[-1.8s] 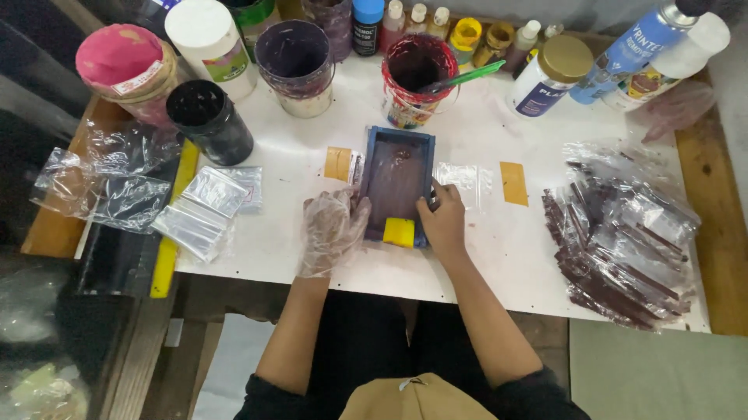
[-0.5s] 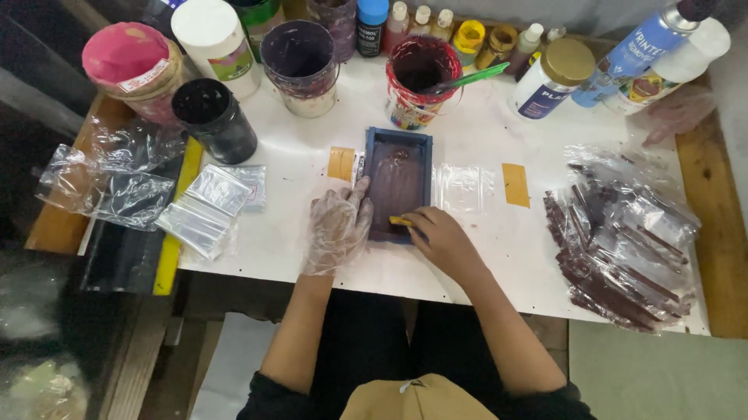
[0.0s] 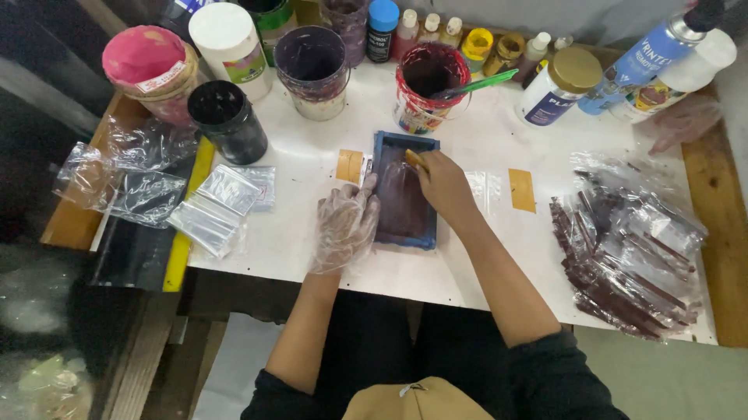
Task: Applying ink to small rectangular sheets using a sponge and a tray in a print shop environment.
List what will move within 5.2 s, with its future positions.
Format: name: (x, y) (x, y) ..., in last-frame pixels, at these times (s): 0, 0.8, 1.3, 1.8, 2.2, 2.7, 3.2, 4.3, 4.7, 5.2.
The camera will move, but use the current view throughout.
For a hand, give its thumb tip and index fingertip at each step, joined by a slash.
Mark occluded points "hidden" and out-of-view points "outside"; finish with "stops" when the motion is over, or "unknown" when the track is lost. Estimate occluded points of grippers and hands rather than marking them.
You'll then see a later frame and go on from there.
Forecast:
yellow sponge squeegee: (414, 159) (407, 173) (403, 220) (406, 192) (407, 188) (402, 216) (405, 180) (402, 194) (399, 181) (404, 181)
right hand: (418, 166)/(418, 162) (418, 184)/(413, 176) (413, 224)/(407, 221) (415, 202)/(408, 195) (414, 192)/(412, 189) (409, 222)/(407, 217) (414, 186)/(410, 185) (412, 198)/(405, 197) (411, 189)/(400, 185) (415, 186)/(409, 186)

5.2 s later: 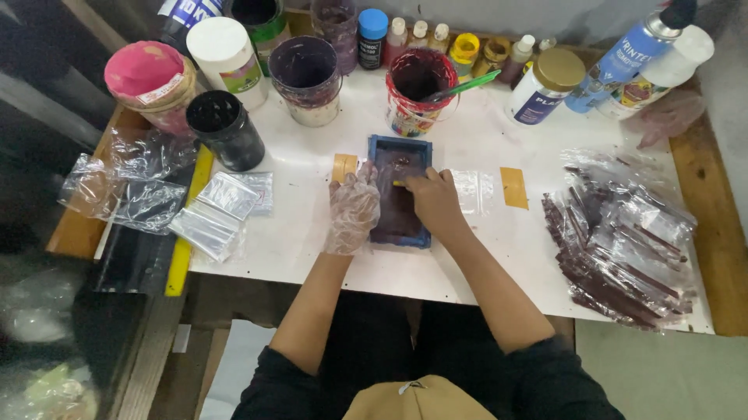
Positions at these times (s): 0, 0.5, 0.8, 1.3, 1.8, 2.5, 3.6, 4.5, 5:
yellow sponge squeegee: (401, 182) (401, 170) (393, 188) (396, 193) (403, 185) (397, 204) (396, 178) (409, 236) (409, 234)
left hand: (364, 198)/(376, 173) (367, 198)/(377, 172) (366, 197)/(376, 171) (364, 197)/(376, 172) (364, 196)/(375, 171) (363, 196)/(375, 170) (364, 197)/(375, 172) (343, 172)/(343, 156) (362, 198)/(360, 190)
right hand: (412, 186)/(406, 187) (414, 176)/(404, 175) (404, 193)/(398, 193) (409, 198)/(403, 199) (415, 190)/(407, 188) (408, 209)/(401, 210) (405, 185)/(399, 184) (407, 235)/(422, 217) (421, 212)/(431, 199)

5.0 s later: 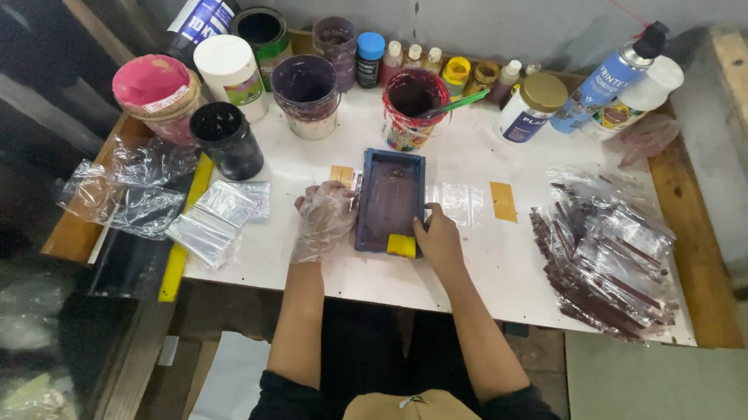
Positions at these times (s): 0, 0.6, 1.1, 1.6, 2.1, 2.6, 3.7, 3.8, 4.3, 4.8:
blue screen-printing frame: (390, 203) (391, 203) (412, 203) (477, 200) (494, 204) (454, 200) (422, 207) stops
yellow sponge squeegee: (401, 245) (404, 245) (429, 251) (482, 255) (498, 258) (467, 249) (437, 250) stops
left hand: (356, 209)/(354, 201) (352, 205)/(346, 202) (343, 199)/(336, 194) (346, 207)/(338, 209) (333, 208)/(317, 199) (405, 215)/(402, 194) (404, 212)/(391, 199) (404, 212)/(392, 199) (404, 209)/(393, 197) (404, 212)/(397, 190)
right hand: (413, 223)/(423, 211) (417, 222)/(423, 211) (441, 225)/(445, 212) (499, 231)/(503, 221) (516, 238)/(521, 227) (483, 223)/(488, 212) (450, 222)/(454, 211) (450, 223)/(454, 211) (449, 222)/(455, 211) (438, 256)/(445, 231)

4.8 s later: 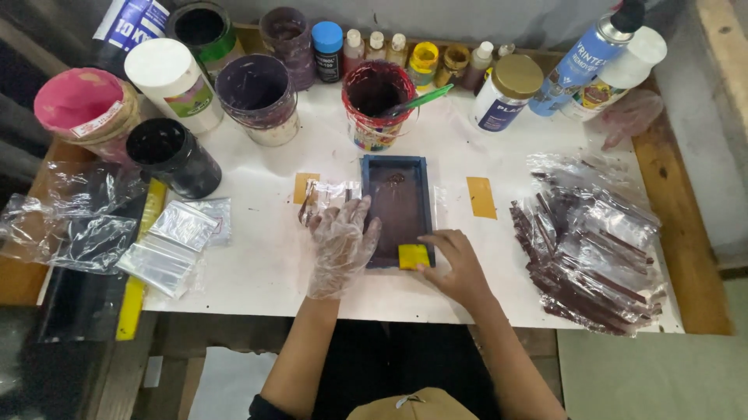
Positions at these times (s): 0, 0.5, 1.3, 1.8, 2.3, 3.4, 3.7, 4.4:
yellow sponge squeegee: (413, 255) (413, 226) (409, 182) (397, 202) (397, 192) (395, 196) (396, 214) (396, 233)
right hand: (414, 268)/(421, 239) (419, 227)/(419, 219) (417, 176)/(415, 174) (409, 207)/(400, 201) (409, 200)/(400, 193) (406, 202)/(399, 198) (406, 221)/(400, 220) (409, 241)/(404, 240)

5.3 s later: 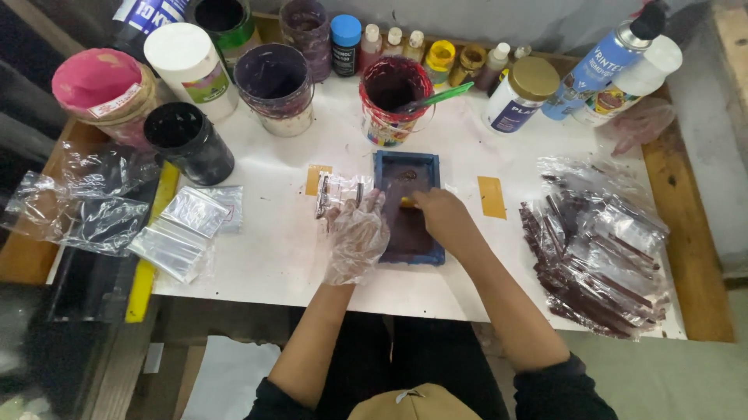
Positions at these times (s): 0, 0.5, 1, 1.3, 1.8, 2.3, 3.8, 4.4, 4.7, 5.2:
yellow sponge squeegee: (408, 201) (414, 206) (406, 198) (415, 206) (410, 216) (411, 234) (413, 238) (419, 256) (424, 256) (433, 250)
left hand: (382, 220)/(382, 197) (381, 221)/(383, 198) (382, 223)/(384, 198) (383, 222)/(384, 198) (382, 221)/(384, 198) (382, 219)/(385, 197) (383, 222)/(384, 198) (353, 213)/(351, 193) (359, 212)/(352, 198) (364, 213)/(357, 203)
right hand: (423, 205)/(412, 200) (426, 211)/(421, 198) (415, 199)/(410, 197) (426, 211)/(420, 206) (428, 221)/(418, 217) (424, 235)/(418, 236) (426, 244)/(419, 239) (420, 273)/(424, 251) (443, 233)/(454, 217) (445, 227)/(449, 216)

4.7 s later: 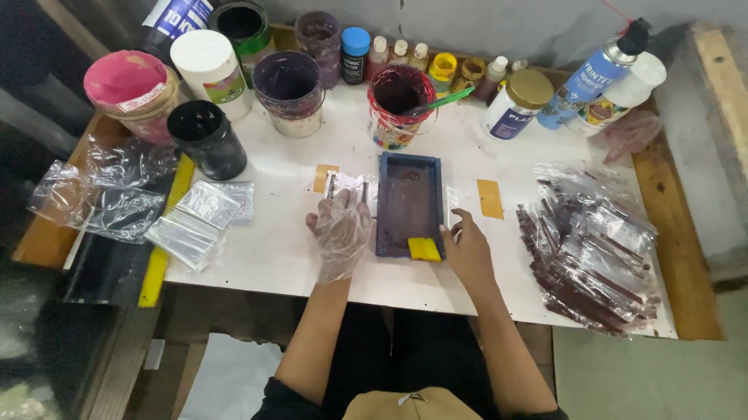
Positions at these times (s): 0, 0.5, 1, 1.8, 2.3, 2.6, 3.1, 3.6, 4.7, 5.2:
blue screen-printing frame: (410, 207) (415, 201) (486, 212) (411, 201) stops
yellow sponge squeegee: (423, 249) (431, 244) (497, 261) (424, 245) (420, 242) (422, 241) (422, 241) (417, 244) (410, 202) (416, 199)
left hand: (361, 206)/(354, 194) (366, 208)/(359, 199) (365, 209)/(357, 195) (392, 216)/(381, 193) (385, 215)/(376, 191) (386, 215)/(377, 191) (386, 216)/(385, 190) (384, 217)/(386, 195) (351, 210)/(366, 209) (384, 220)/(384, 201)
right hand: (441, 227)/(452, 212) (443, 222)/(447, 212) (514, 241)/(520, 233) (440, 223)/(446, 212) (435, 220)/(440, 211) (435, 220)/(441, 211) (442, 218)/(447, 208) (421, 258)/(416, 240) (421, 205)/(415, 203) (426, 202)/(420, 200)

